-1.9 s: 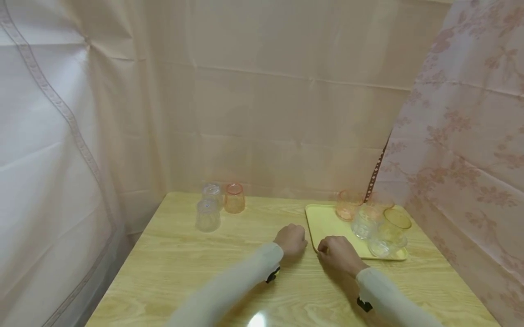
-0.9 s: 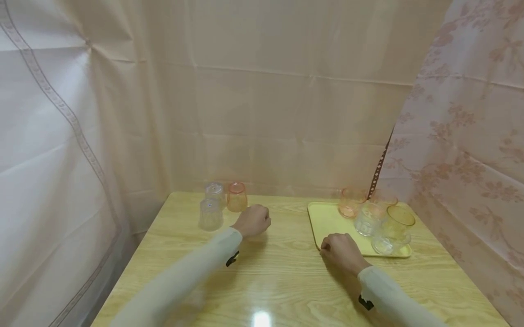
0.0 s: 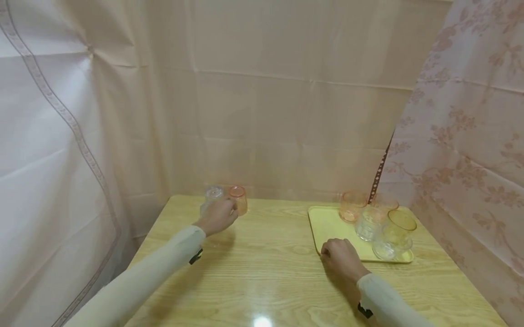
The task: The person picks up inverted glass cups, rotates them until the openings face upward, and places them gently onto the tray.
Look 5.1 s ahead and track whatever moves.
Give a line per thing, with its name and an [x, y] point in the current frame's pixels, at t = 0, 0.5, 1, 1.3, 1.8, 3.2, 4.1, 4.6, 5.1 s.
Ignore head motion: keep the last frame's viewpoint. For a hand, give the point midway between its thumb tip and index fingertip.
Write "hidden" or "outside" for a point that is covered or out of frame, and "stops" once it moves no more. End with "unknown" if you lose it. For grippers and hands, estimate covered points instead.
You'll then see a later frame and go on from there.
clear glass cup: [204, 211] [204, 211] [204, 211] [215, 219] [212, 215] [218, 216] [232, 222] [240, 226] [247, 229]
left hand: [238, 212] [222, 204] [217, 207] [217, 208] [217, 210] [221, 212] [235, 219] [243, 223] [249, 226]

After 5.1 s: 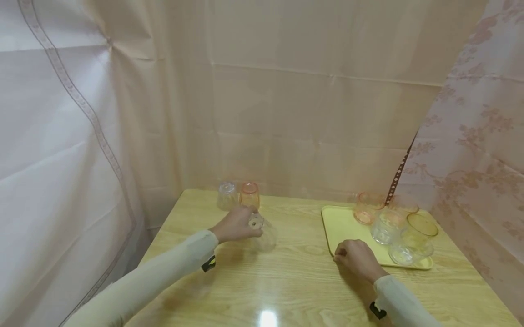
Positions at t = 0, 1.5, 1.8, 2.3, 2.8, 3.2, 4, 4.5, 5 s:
clear glass cup: [263, 232] [289, 237] [290, 236] [292, 237] [294, 237] [300, 237] [310, 236] [319, 235] [329, 234]
left hand: [261, 224] [284, 230] [286, 231] [287, 232] [288, 232] [289, 235] [293, 239] [295, 246] [302, 250]
right hand: [335, 259] [316, 251] [313, 247] [311, 246] [313, 243] [316, 239] [326, 239] [335, 238] [343, 238]

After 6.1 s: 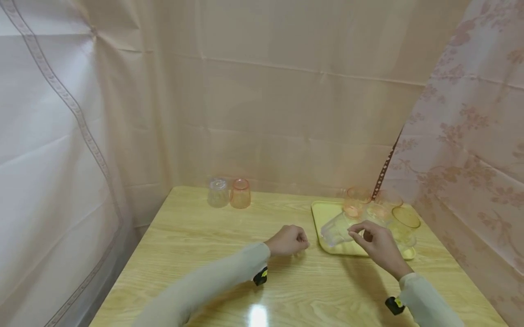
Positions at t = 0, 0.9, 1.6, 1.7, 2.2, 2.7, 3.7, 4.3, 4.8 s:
clear glass cup: [337, 230] [350, 232] [355, 233] [357, 233] [361, 235] [363, 236] [366, 237] [367, 236] [369, 233]
left hand: [309, 245] [320, 247] stops
right hand: [350, 233] [361, 236] [366, 237] [367, 237] [371, 238] [371, 238] [369, 241] [360, 240] [342, 249]

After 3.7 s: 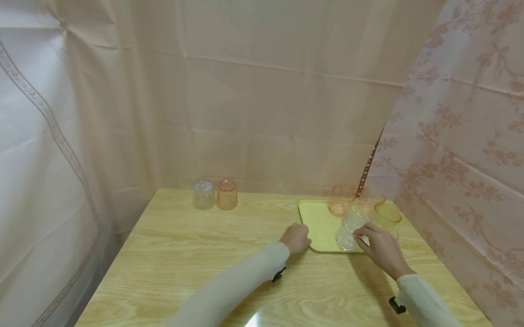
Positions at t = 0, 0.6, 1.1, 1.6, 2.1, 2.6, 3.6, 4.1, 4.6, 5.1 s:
left hand: [308, 242] [308, 242] [308, 242] [309, 242] [308, 243] [308, 243] [259, 216] [234, 201] [214, 190] [204, 187]
right hand: [354, 238] [346, 237] [329, 246] [319, 253] stops

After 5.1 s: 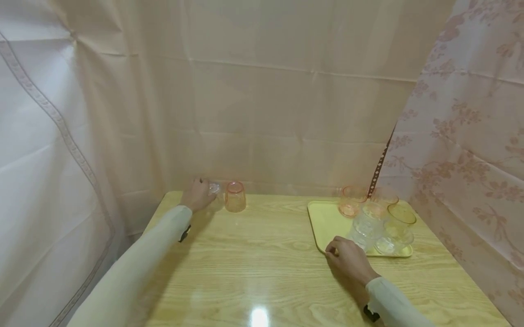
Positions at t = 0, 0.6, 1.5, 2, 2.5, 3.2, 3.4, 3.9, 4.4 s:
clear glass cup: [214, 195] [213, 196] [214, 197] [211, 199] [211, 200] [210, 204] [211, 207] [214, 213] [218, 218]
left hand: [212, 189] [213, 196] [218, 189] [212, 194] [211, 196] [211, 197] [211, 200] [215, 205] [218, 207]

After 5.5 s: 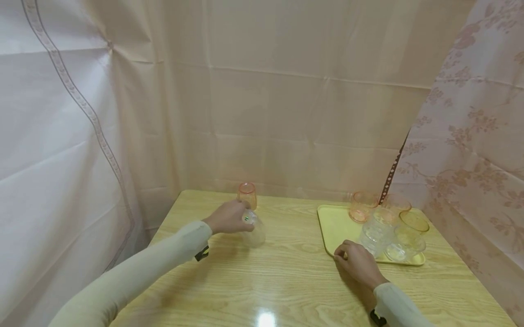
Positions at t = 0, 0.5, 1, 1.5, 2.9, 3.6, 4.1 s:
clear glass cup: [252, 228] [261, 232] [269, 238] [275, 241] [294, 237] [298, 237] [303, 235]
left hand: [252, 219] [260, 224] [267, 230] [273, 232] [286, 231] [288, 233] [288, 235]
right hand: [335, 257] [335, 258] [336, 257] [335, 257] [311, 249] [314, 240] [317, 237]

